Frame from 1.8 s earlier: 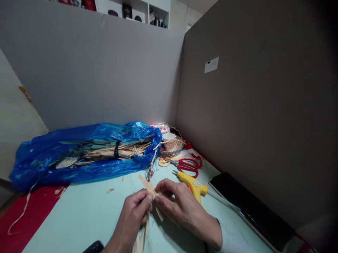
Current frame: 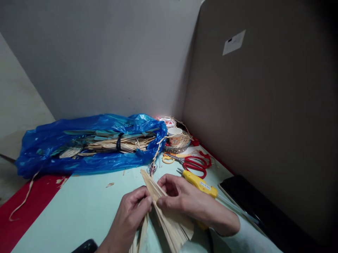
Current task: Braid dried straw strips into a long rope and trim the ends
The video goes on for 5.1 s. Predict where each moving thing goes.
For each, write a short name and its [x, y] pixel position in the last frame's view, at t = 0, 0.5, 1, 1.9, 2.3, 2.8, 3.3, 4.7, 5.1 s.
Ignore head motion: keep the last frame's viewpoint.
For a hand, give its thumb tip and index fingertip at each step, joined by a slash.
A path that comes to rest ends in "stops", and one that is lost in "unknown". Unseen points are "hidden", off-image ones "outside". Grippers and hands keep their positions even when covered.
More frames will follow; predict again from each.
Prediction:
braided straw rope: [151, 176] [150, 176] [143, 229] [145, 230] [144, 230] [145, 231] [144, 232] [151, 183] [152, 184]
wide dried husk leaf: [169, 214] [172, 210] [165, 206] [168, 219] [168, 218] [169, 220] [168, 219] [193, 170] [212, 150]
left hand: [157, 196]/[152, 212] [155, 195]/[152, 210] [159, 196]/[162, 192] [160, 197]/[158, 204] [160, 197]/[163, 188] [161, 199]/[163, 190] [160, 199]/[163, 191] [159, 198]/[158, 211] [162, 198]/[158, 211]
right hand: [159, 205]/[158, 194] [165, 199]/[167, 195] [160, 197]/[164, 186] [158, 204]/[157, 200] [159, 199]/[158, 197] [159, 198]/[161, 200] [158, 198]/[168, 201] [189, 172]/[189, 178] [189, 158]/[185, 154]

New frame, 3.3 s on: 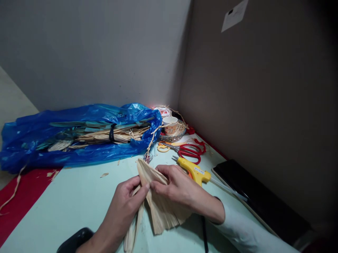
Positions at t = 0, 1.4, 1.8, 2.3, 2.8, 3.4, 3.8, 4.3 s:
braided straw rope: [139, 216] [146, 171] [147, 172] [147, 173] [149, 170] [149, 173] stops
wide dried husk leaf: [164, 203] [187, 157] [207, 138] [205, 143] stops
narrow dried husk strip: hidden [153, 206] [154, 211] [159, 194] [167, 211] [153, 182] hidden hidden
left hand: [155, 185]/[158, 178] [154, 185]/[153, 197] [157, 185]/[153, 197] [154, 184]/[154, 192] [153, 180]/[145, 179] [153, 185]/[150, 188] [152, 185]/[149, 183] [152, 186]/[152, 178]
right hand: [153, 184]/[162, 187] [182, 156]/[183, 163] [183, 145]/[180, 142] [154, 169]/[155, 179] [150, 187]/[155, 193] [159, 180]/[153, 185] [157, 182]/[158, 187] [154, 181]/[156, 187]

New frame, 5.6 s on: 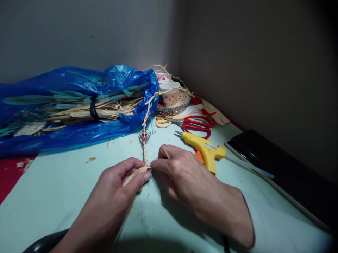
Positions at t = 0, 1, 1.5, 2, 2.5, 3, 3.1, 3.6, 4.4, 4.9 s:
left hand: [151, 169]/[149, 177] [153, 171]/[152, 172] [149, 168]/[147, 182] [153, 175]/[152, 186] [152, 168]/[160, 175] [149, 170]/[157, 168] [150, 170]/[160, 169] [151, 167]/[153, 180] [149, 169]/[145, 190] unknown
right hand: [164, 173]/[158, 181] [157, 172]/[158, 190] [153, 170]/[156, 187] [154, 177]/[155, 199] [155, 178]/[160, 191] [159, 177]/[164, 193] [158, 177]/[164, 194] [165, 170]/[171, 185] [157, 168]/[156, 177] [152, 170]/[149, 181]

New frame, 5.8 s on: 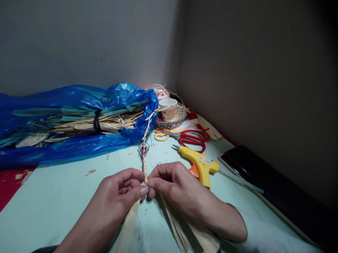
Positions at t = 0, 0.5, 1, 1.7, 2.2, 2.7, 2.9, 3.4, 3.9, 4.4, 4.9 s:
left hand: [152, 184]/[149, 182] [151, 184]/[149, 198] [152, 182]/[148, 194] [150, 183]/[149, 196] [152, 188]/[149, 194] [153, 191]/[152, 195] [148, 189]/[145, 207] [146, 202]/[147, 213] [148, 214]/[154, 218] [155, 192]/[154, 190] [147, 190]/[145, 204]
right hand: [149, 181]/[147, 195] [154, 185]/[153, 198] [156, 185]/[160, 194] [153, 207]/[144, 201] [153, 178]/[153, 185] [150, 184]/[153, 196] [151, 186]/[154, 199] [153, 193]/[160, 208] [148, 193]/[146, 206] [152, 189]/[144, 203] [153, 194]/[154, 205]

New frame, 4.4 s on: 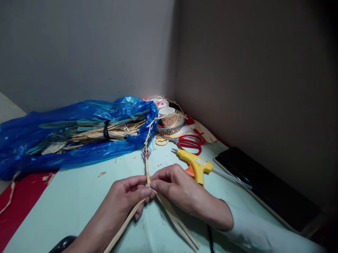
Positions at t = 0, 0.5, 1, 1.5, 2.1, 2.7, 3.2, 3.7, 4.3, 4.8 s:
left hand: [156, 187]/[155, 187] [150, 186]/[148, 199] [151, 188]/[145, 200] [153, 189]/[150, 201] [151, 194]/[150, 209] [143, 210]/[153, 209] [145, 205]/[150, 208] [149, 195]/[153, 199] [152, 190]/[145, 203] [152, 195]/[149, 208]
right hand: [153, 185]/[147, 196] [154, 189]/[155, 199] [159, 195]/[162, 204] [147, 207]/[149, 210] [152, 187]/[155, 199] [153, 193]/[168, 199] [148, 192]/[150, 208] [150, 194]/[150, 211] [158, 195]/[166, 209] [158, 218]/[152, 217]

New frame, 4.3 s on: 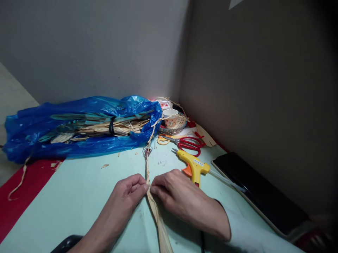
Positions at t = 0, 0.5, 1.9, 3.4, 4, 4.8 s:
left hand: [151, 184]/[144, 195] [151, 189]/[148, 200] [150, 188]/[144, 206] [153, 187]/[152, 189] [152, 188]/[152, 199] [152, 191]/[152, 198]
right hand: [156, 189]/[163, 202] [155, 210]/[149, 209] [150, 184]/[155, 199] [153, 187]/[160, 203] [155, 216]/[152, 215] [155, 189]/[156, 195]

